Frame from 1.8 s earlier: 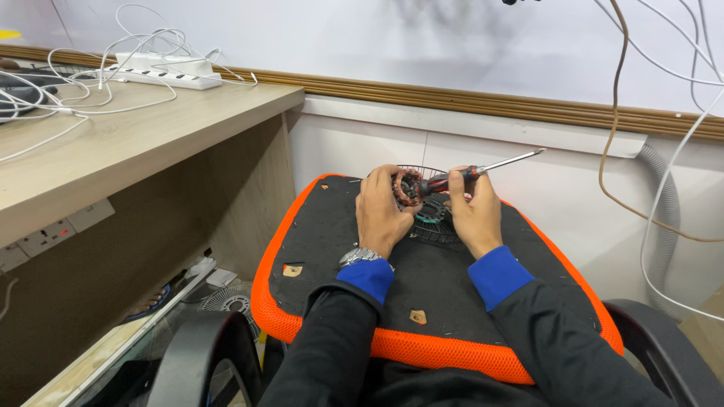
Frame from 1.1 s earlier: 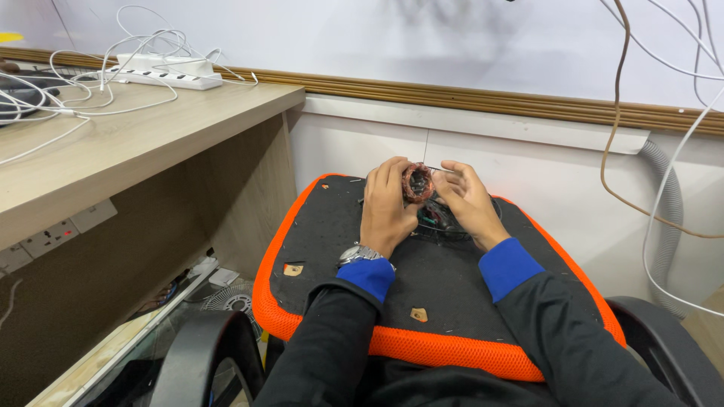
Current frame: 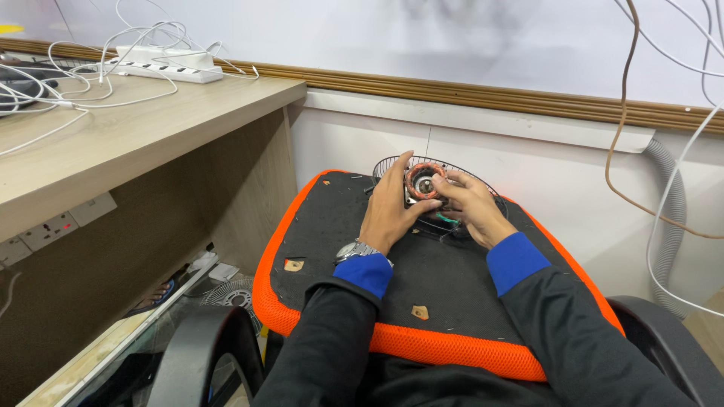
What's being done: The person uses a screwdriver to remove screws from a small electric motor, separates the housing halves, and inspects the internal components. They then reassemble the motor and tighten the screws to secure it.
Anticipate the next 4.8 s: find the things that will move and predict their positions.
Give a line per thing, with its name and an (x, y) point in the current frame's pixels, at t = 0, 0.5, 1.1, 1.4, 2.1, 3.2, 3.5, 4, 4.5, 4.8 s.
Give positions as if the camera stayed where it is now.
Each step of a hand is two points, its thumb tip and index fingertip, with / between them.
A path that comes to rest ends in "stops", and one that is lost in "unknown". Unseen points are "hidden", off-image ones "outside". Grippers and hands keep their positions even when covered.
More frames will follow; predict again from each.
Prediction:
motor body with copper windings and shaft: (427, 184) (460, 160) (449, 161) (430, 171) (427, 184) (396, 165) (383, 160) (385, 165) (392, 166) (385, 167)
brass-coloured motor end cap: hidden hidden hidden hidden hidden (462, 195) (463, 193) (471, 167) (442, 151) (421, 165)
left hand: (437, 205)/(407, 154) (408, 172)/(405, 183) (427, 164)/(410, 164) (420, 164)/(408, 173) (421, 176)/(411, 180) (382, 157)/(376, 163) (368, 156)/(363, 162) (375, 159)/(367, 167) (384, 158)/(371, 166) (388, 158)/(368, 162)
right hand: (439, 177)/(437, 176) (489, 156)/(465, 155) (467, 154)/(451, 155) (448, 165)/(434, 158) (450, 165)/(431, 171) (466, 189)/(471, 177) (463, 210)/(468, 200) (494, 147)/(476, 150) (467, 147)/(446, 140) (435, 161)/(435, 154)

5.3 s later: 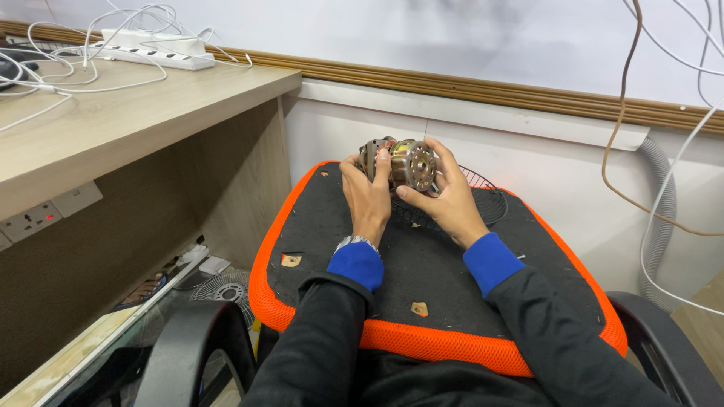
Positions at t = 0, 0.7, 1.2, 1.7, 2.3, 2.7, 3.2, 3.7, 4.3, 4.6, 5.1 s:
motor body with copper windings and shaft: (380, 162) (383, 161) (389, 162) (396, 164) (393, 162) (401, 159) (408, 160) (405, 164) stops
brass-coloured motor end cap: (414, 165) (416, 165) (422, 164) (425, 165) (423, 165) (428, 165) (428, 169) (428, 173) (418, 177) (420, 177) (424, 171)
left hand: (384, 152)/(362, 159) (401, 158)/(366, 143) (395, 156)/(382, 145) (402, 158)/(392, 147) (393, 155)/(386, 141) (402, 155)/(391, 143) (397, 150)/(393, 151) (384, 141)/(408, 154) (365, 139)/(402, 157) (368, 138)/(405, 157) (382, 141)/(410, 159)
right hand: (401, 190)/(424, 141) (395, 185)/(430, 138) (404, 177)/(434, 143) (414, 168)/(442, 157) (404, 174)/(444, 142) (405, 169)/(438, 147) (401, 179)/(438, 143) (398, 192)/(433, 138) (393, 201)/(423, 139) (391, 196)/(426, 140) (400, 181)/(435, 148)

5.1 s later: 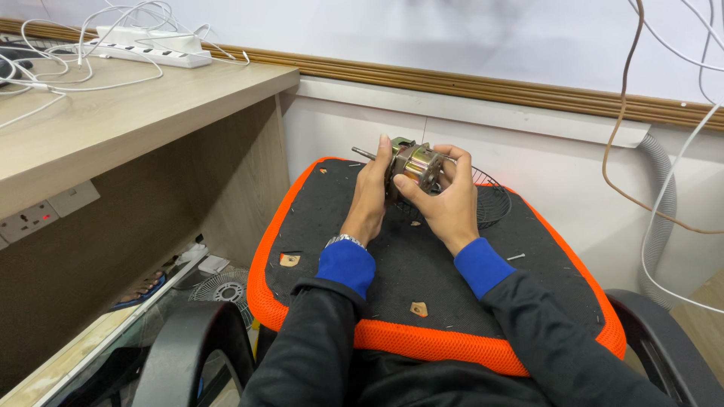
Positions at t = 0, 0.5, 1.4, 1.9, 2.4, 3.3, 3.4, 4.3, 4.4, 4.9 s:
motor body with copper windings and shaft: (400, 163) (377, 164) (380, 160) (380, 160) (368, 157) (398, 163) (397, 165) (411, 174) (411, 175) (390, 172)
brass-coloured motor end cap: (423, 168) (402, 161) (404, 148) (404, 156) (418, 200) stops
left hand: (380, 139)/(409, 156) (346, 141)/(392, 150) (354, 140)/(400, 148) (357, 140)/(397, 147) (326, 148)/(376, 144) (368, 132)/(397, 154) (364, 136)/(397, 150) (395, 144)/(413, 166) (394, 145)/(410, 164) (364, 135)/(390, 151)
right hand: (399, 179)/(434, 145) (386, 179)/(413, 136) (383, 152)/(406, 138) (393, 154)/(407, 139) (411, 195)/(427, 180) (390, 192)/(415, 143) (391, 194)/(412, 144) (392, 197)/(418, 156) (390, 197)/(415, 160) (399, 168)/(404, 173)

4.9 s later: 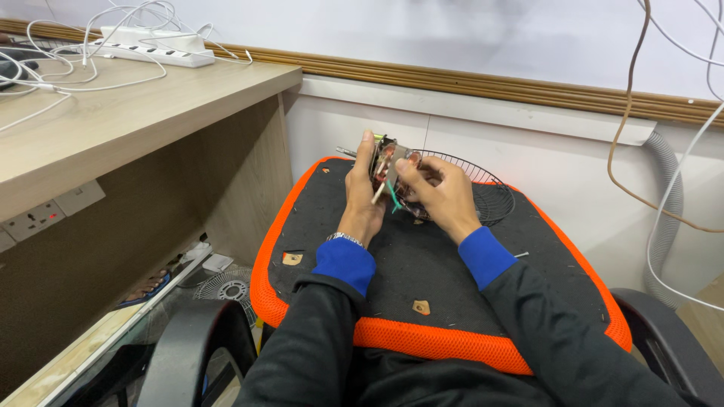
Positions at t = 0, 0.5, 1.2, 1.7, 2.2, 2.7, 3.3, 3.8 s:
motor body with copper windings and shaft: (393, 170) (406, 164) (381, 156) (376, 155) (364, 158) (396, 165) (390, 165) (388, 169)
left hand: (366, 133)/(393, 148) (377, 136)/(418, 152) (348, 136)/(389, 149) (344, 138)/(384, 149) (323, 147)/(364, 143) (363, 135)/(401, 151) (348, 133)/(396, 146) (361, 140)/(401, 157)
right hand: (401, 166)/(406, 171) (406, 162)/(419, 160) (376, 196)/(378, 164) (390, 187)/(383, 169) (396, 177)/(409, 157) (386, 190)/(413, 147) (389, 201)/(402, 140) (388, 199)/(404, 142)

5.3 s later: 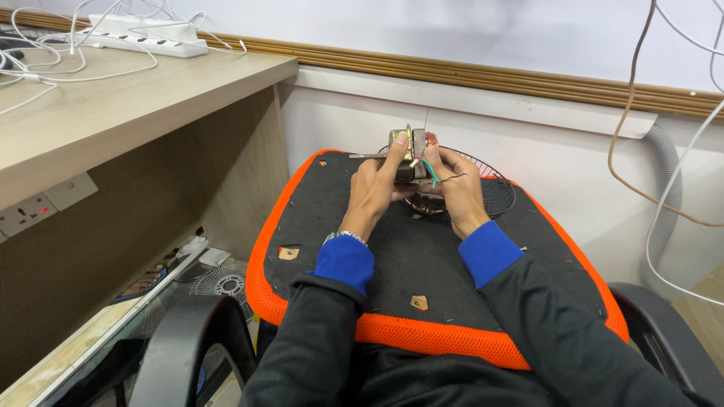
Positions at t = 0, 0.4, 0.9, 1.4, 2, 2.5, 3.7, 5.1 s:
motor body with copper windings and shaft: (412, 153) (417, 152) (401, 154) (398, 156) (402, 163) (400, 159) (365, 156) (388, 156)
left hand: (399, 136)/(403, 163) (407, 148)/(402, 133) (369, 129)/(408, 138) (371, 131)/(400, 140) (381, 131)/(405, 136) (381, 131)/(402, 134) (319, 149)/(367, 139) (336, 130)/(398, 136)
right hand: (432, 148)/(417, 151) (436, 146)/(423, 151) (387, 174)/(417, 127) (389, 176)/(417, 135) (389, 171)/(419, 156) (389, 170)/(416, 160) (415, 190)/(424, 187) (381, 186)/(390, 125)

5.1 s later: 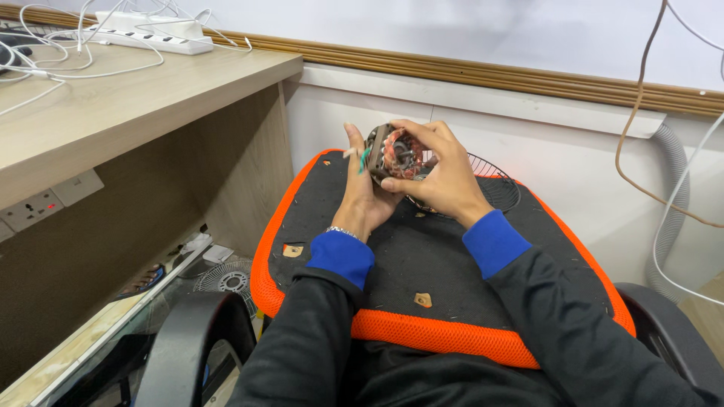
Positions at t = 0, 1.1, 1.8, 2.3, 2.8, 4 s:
motor body with copper windings and shaft: (394, 155) (396, 159) (393, 160) (395, 161) (400, 160) (368, 156)
left hand: (342, 128)/(404, 135) (354, 130)/(401, 141) (356, 128)/(403, 139) (361, 128)/(405, 143) (364, 130)/(413, 142) (325, 143)/(386, 134)
right hand: (386, 185)/(396, 123) (393, 194)/(395, 132) (386, 196)/(389, 129) (390, 197)/(388, 132) (392, 197)/(396, 131) (424, 201)/(447, 179)

